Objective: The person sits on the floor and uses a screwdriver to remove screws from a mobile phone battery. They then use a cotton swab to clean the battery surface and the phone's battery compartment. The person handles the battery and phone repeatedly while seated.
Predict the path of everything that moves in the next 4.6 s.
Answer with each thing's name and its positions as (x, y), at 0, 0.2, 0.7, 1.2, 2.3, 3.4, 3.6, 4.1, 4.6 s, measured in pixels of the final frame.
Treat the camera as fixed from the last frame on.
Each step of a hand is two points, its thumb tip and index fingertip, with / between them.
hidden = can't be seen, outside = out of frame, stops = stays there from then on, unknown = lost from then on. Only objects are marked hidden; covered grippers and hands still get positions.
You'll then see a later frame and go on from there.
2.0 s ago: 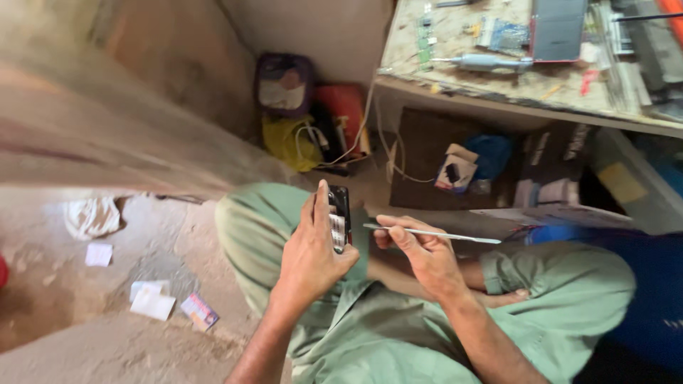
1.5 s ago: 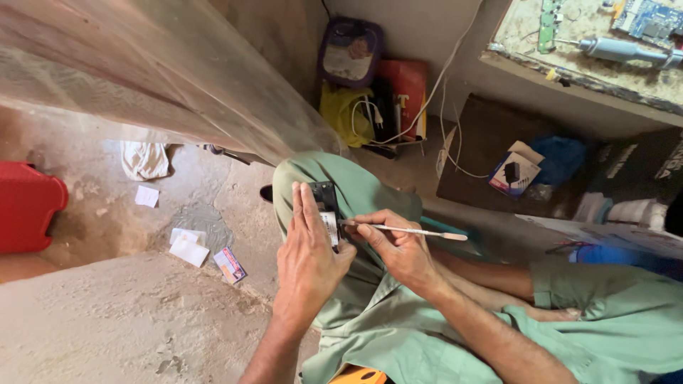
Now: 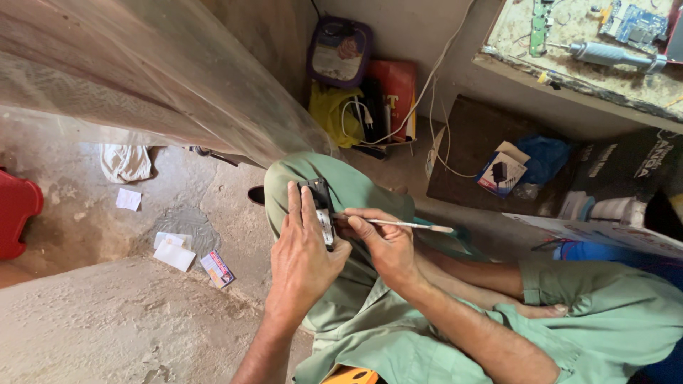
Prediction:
thin metal pry tool: (395, 223) (385, 246) (392, 242) (384, 242) (378, 235) (394, 217) (393, 202) (390, 193) (409, 188)
left hand: (340, 242)/(300, 187) (338, 241)/(298, 190) (335, 239)/(299, 190) (340, 239)/(303, 194) (345, 237)/(309, 197) (339, 241)/(308, 197) (336, 242)/(308, 200) (330, 246)/(306, 208) (318, 250)/(290, 211)
right hand: (352, 222)/(344, 213) (344, 230)/(343, 218) (346, 229)/(346, 216) (343, 225)/(344, 213) (345, 223)/(346, 213) (354, 210)/(351, 202) (358, 203)/(350, 197) (368, 199)/(356, 198) (380, 195)/(370, 193)

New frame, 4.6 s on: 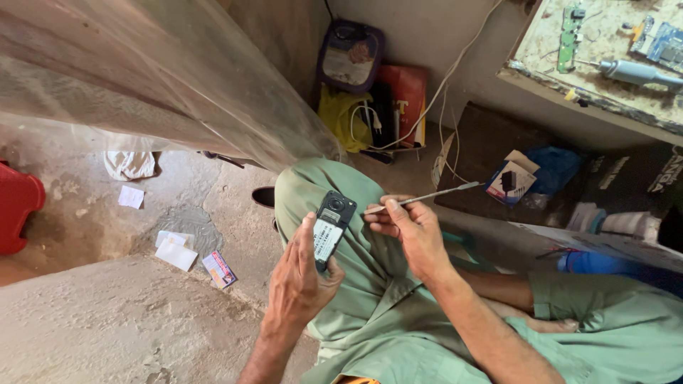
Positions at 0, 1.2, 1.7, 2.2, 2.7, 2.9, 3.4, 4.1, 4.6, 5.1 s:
black mobile phone: (330, 228) (367, 239) (366, 236) (332, 224) (323, 217) (325, 219) (331, 218) (332, 218) (325, 217) (326, 217)
thin metal pry tool: (422, 197) (443, 200) (449, 203) (447, 215) (416, 214) (415, 219) (426, 209) (425, 199) (420, 205) (419, 206)
left hand: (329, 257)/(304, 218) (355, 267)/(328, 245) (352, 263)/(342, 235) (322, 248)/(306, 211) (309, 241)/(300, 206) (321, 238)/(303, 205) (323, 237)/(321, 208) (323, 236)/(325, 215) (322, 235)/(311, 201) (323, 235)/(312, 200)
right hand: (392, 203)/(381, 201) (407, 221)/(390, 212) (407, 224)/(392, 213) (406, 214)/(391, 208) (377, 209)/(362, 203) (375, 212)/(361, 205) (383, 209)/(375, 200) (384, 205)/(373, 202) stops

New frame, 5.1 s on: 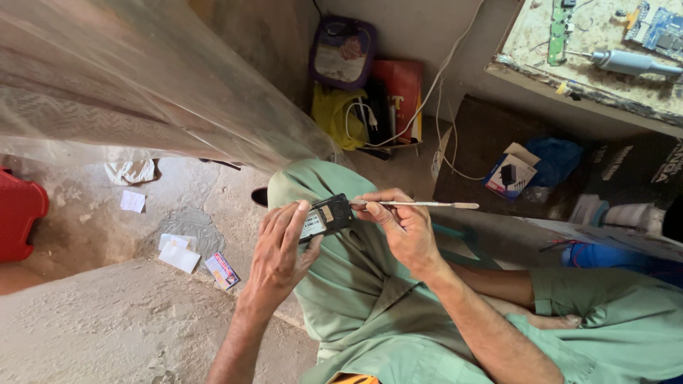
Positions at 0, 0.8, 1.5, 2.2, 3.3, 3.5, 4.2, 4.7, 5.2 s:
thin metal pry tool: (414, 204) (396, 198) (402, 186) (399, 190) (410, 186) (408, 194) (391, 218) (388, 205) (396, 202)
left hand: (318, 236)/(304, 202) (321, 238)/(308, 194) (319, 237)/(302, 192) (329, 234)/(319, 196) (330, 230)/(314, 194) (331, 225)/(309, 193) (329, 224)/(305, 197) stops
right hand: (374, 206)/(363, 200) (359, 201)/(356, 198) (378, 200)/(368, 201) (370, 208)/(360, 210) (382, 199)/(372, 198) (372, 206)/(365, 204) (353, 214)/(354, 207) (368, 204)/(360, 202) (369, 204)/(362, 201)

